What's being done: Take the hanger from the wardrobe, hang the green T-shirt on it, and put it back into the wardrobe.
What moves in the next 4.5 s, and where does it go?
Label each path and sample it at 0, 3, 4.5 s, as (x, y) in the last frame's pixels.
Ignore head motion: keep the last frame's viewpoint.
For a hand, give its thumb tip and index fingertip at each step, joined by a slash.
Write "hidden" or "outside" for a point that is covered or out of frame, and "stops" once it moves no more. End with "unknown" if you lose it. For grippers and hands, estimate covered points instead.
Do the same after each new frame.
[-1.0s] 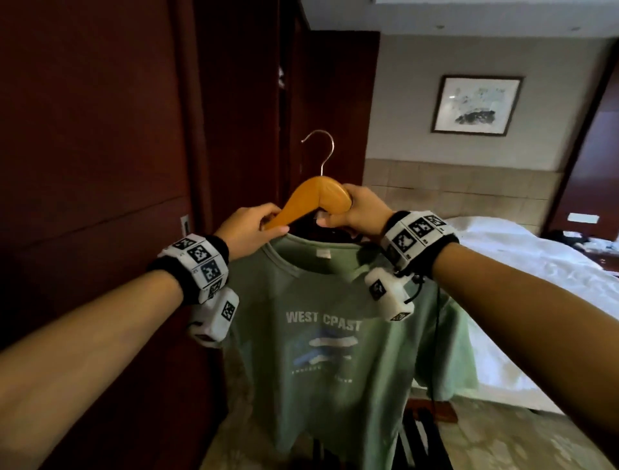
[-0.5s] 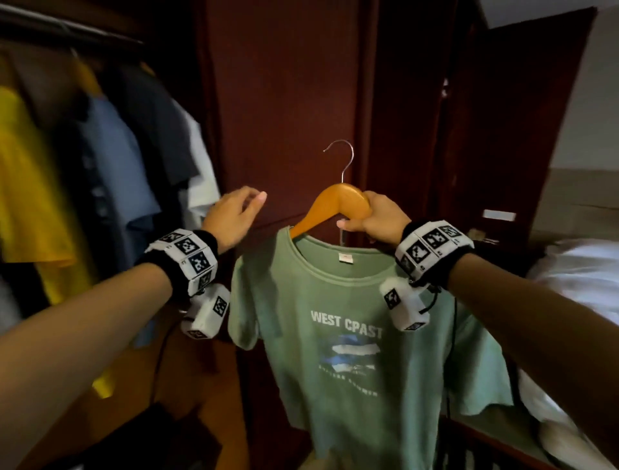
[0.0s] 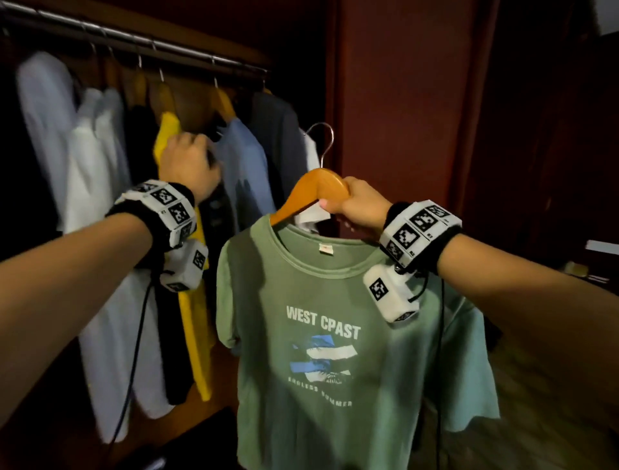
wooden hanger with metal hook: (318, 187) (191, 90) (176, 94)
green printed T-shirt: (329, 354) (232, 209) (221, 219)
yellow T-shirt: (190, 271) (149, 214) (170, 217)
left hand: (217, 161)/(206, 149) (171, 147)/(152, 136) (188, 139)/(182, 129)
right hand: (318, 204)/(331, 198) (193, 97)/(192, 96) (226, 126)/(232, 147)

